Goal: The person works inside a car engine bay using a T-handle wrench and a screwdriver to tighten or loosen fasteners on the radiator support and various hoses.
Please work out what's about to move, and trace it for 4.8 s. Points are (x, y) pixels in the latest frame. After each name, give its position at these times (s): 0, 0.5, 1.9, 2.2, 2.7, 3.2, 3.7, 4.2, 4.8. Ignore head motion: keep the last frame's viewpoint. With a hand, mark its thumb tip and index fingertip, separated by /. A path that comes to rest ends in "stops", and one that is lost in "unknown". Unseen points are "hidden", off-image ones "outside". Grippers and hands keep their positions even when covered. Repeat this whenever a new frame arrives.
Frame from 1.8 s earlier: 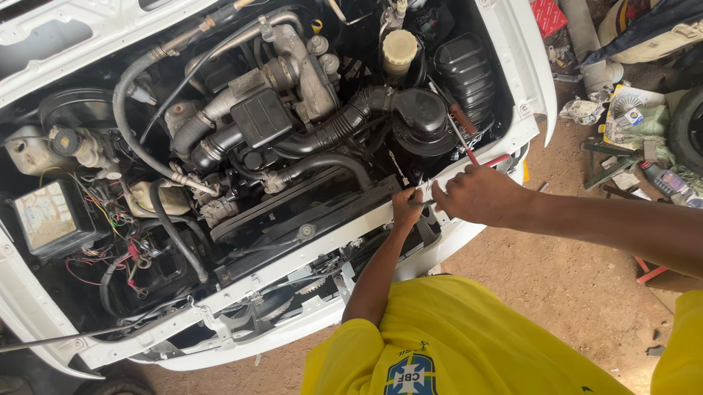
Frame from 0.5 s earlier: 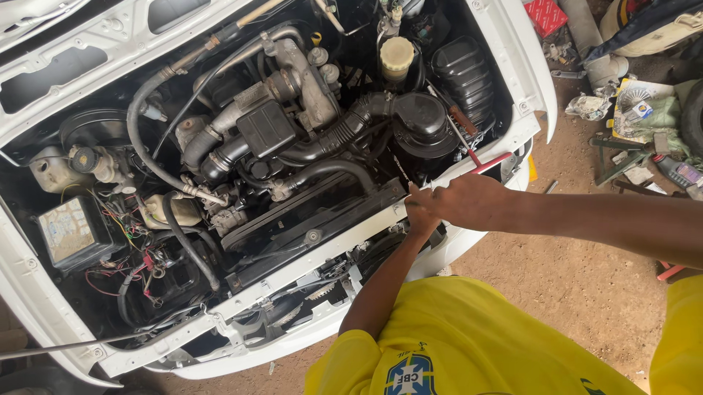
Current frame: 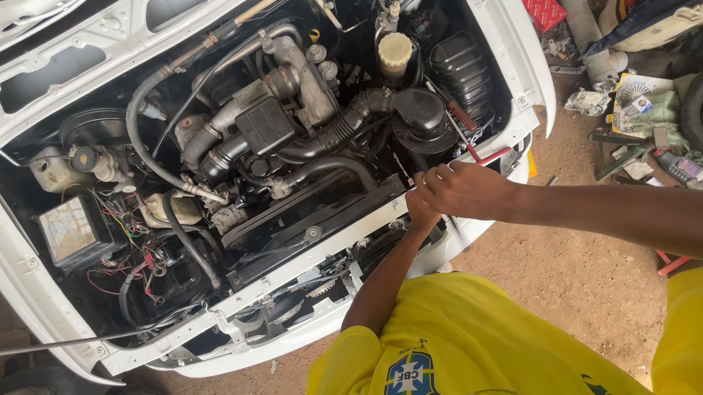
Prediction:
black T-handle wrench: (433, 195) (432, 194) (426, 205) (431, 203) (437, 203) (418, 205) (418, 197) (428, 195) (421, 203)
left hand: (445, 190)/(436, 190) (442, 189)/(429, 183) (439, 189)/(425, 199) (436, 187)/(432, 194) (442, 195)/(435, 188) (436, 185)/(432, 196) (436, 188)/(431, 186) (439, 193)/(431, 196) (421, 206)/(417, 193)
right hand: (447, 186)/(426, 173) (436, 193)/(414, 181) (439, 219)/(416, 194) (441, 190)/(410, 180) (445, 196)/(413, 187) (450, 209)/(418, 208) (446, 196)/(405, 198) (443, 200)/(428, 196) (448, 189)/(433, 183)

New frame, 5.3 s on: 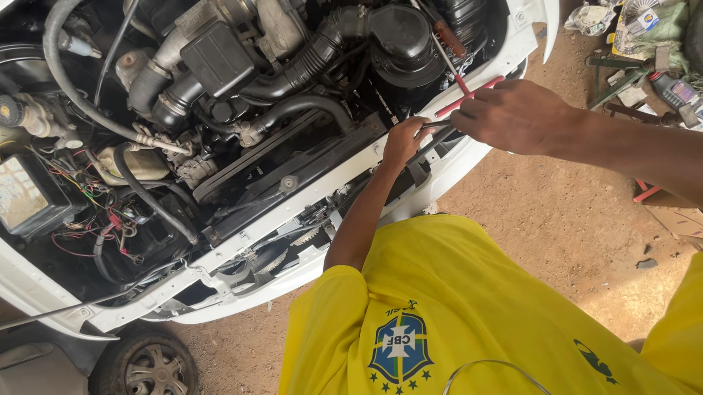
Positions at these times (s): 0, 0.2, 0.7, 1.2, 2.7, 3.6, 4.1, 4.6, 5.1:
black T-handle wrench: (446, 123) (448, 125) (453, 128) (454, 126) (433, 125) (432, 132) (439, 124) (448, 129) (440, 124)
left hand: (433, 128)/(428, 120) (431, 128)/(427, 120) (446, 118)/(447, 106) (445, 118)/(447, 119) (452, 109)/(444, 113) (452, 111)/(440, 112) (448, 113)/(441, 116) (455, 116)/(453, 108) (456, 110)/(449, 111)
right hand: (481, 116)/(470, 113) (483, 124)/(479, 119) (486, 119)/(451, 106) (487, 138)/(482, 136) (466, 118)/(453, 111) (448, 144)/(417, 132) (466, 118)/(429, 112) (471, 124)/(449, 125) (466, 127)/(435, 128)

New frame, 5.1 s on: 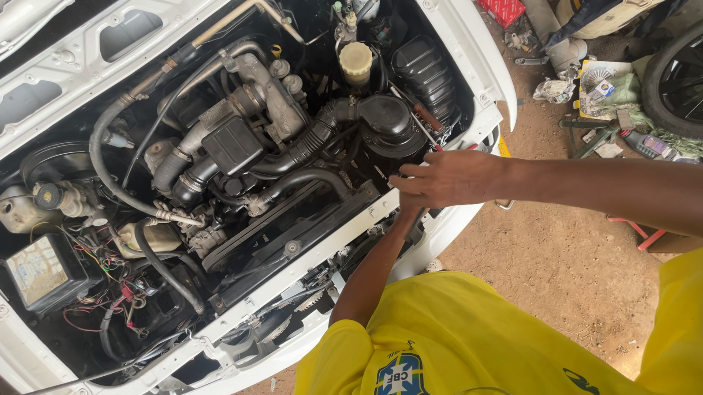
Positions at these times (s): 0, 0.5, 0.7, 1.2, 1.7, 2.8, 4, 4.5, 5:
black T-handle wrench: (420, 189) (423, 185) (422, 182) (410, 178) (413, 184) (525, 143) (497, 100) (484, 91) (484, 88)
left hand: (435, 179)/(429, 180) (436, 179)/(432, 184) (426, 176)/(425, 172) (430, 172)/(425, 174) (428, 183)/(425, 183) (479, 109)/(474, 111) (450, 94)/(443, 99) (465, 90)/(464, 102) (462, 90)/(464, 103)
right hand: (437, 186)/(411, 188) (435, 187)/(408, 177) (438, 177)/(405, 172) (432, 190)/(405, 192) (439, 184)/(420, 186) (560, 150)/(550, 145) (543, 94)/(533, 90) (527, 76)/(515, 76) (520, 56)/(505, 61)

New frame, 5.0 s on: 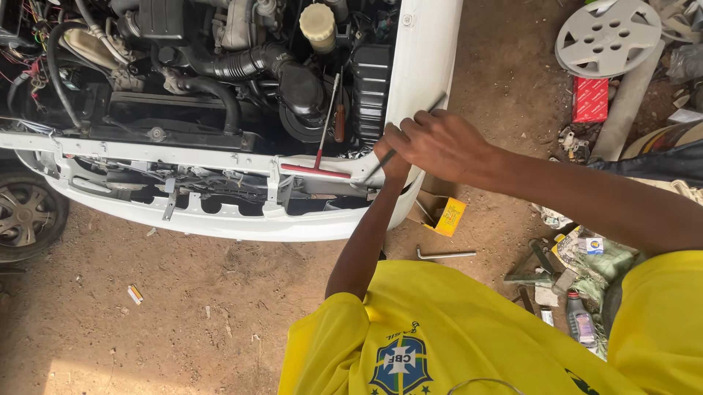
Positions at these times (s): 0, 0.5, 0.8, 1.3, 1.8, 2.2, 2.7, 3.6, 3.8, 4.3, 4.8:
black T-handle wrench: (402, 140) (410, 145) (409, 145) (410, 139) (425, 136) (405, 130) (400, 128) (406, 131) (412, 125) stops
left hand: (410, 132)/(403, 144) (411, 135)/(408, 139) (412, 133)/(410, 131) (413, 134)/(406, 126) (419, 134)/(413, 134) (409, 128)/(401, 139) (410, 131)/(405, 134) (412, 130)/(407, 136) (412, 130)/(406, 138) (415, 132)/(411, 137) (418, 130)/(412, 137)
right hand: (416, 131)/(401, 125) (432, 139)/(417, 136) (428, 135)/(394, 143) (422, 136)/(400, 135) (430, 145)/(401, 140) (432, 117)/(397, 110) (420, 130)/(393, 109) (408, 153)/(404, 127) (407, 125)/(405, 103) (419, 116)/(391, 103) (431, 124)/(399, 120)

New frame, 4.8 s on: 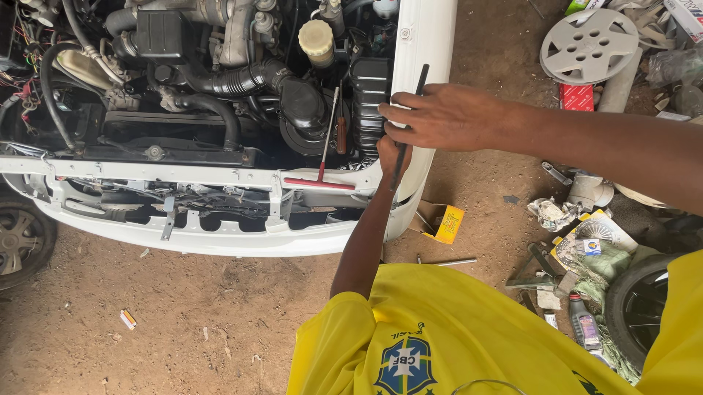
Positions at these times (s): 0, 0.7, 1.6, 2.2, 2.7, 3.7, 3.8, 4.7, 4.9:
black T-handle wrench: (409, 127) (409, 125) (402, 129) (403, 124) (400, 120) (424, 134) (423, 129) (476, 61) (494, 18)
left hand: (411, 133)/(406, 140) (410, 136)/(404, 140) (410, 136)/(405, 139) (410, 134)/(403, 141) (409, 133)/(406, 136) (417, 138)/(413, 140) (417, 138)/(414, 142) (456, 71)/(444, 68) (464, 29)/(457, 20)
right hand: (428, 124)/(397, 121) (431, 114)/(397, 102) (424, 119)/(398, 103) (422, 120)/(380, 115) (430, 118)/(387, 120) (444, 134)/(401, 140) (443, 129)/(415, 120) (528, 65)/(493, 33) (573, 5)/outside

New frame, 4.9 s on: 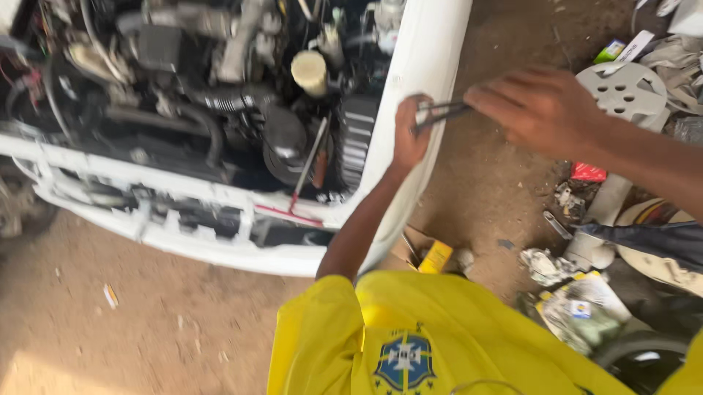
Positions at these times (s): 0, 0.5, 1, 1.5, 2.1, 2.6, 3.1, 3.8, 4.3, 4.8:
black T-handle wrench: (448, 110) (412, 64) (403, 54) (400, 41) (383, 64) (414, 60) (415, 61) (397, 49) (404, 48) (410, 44)
left hand: (431, 107)/(424, 98) (403, 74)/(391, 71) (406, 80)/(396, 79) (407, 74)/(398, 76) (391, 64)/(389, 70) (409, 59)/(404, 66) (409, 57)/(406, 68) (404, 54)/(397, 62) (400, 55)/(396, 67) (404, 56)/(402, 69)
right hand: (512, 121)/(476, 95) (453, 47)/(438, 45) (429, 33)/(412, 34) (431, 21)/(406, 22) (426, 42)/(418, 46) (441, 35)/(428, 43) (442, 36)/(435, 32) (438, 23)/(415, 28) (443, 12)/(414, 44) outside

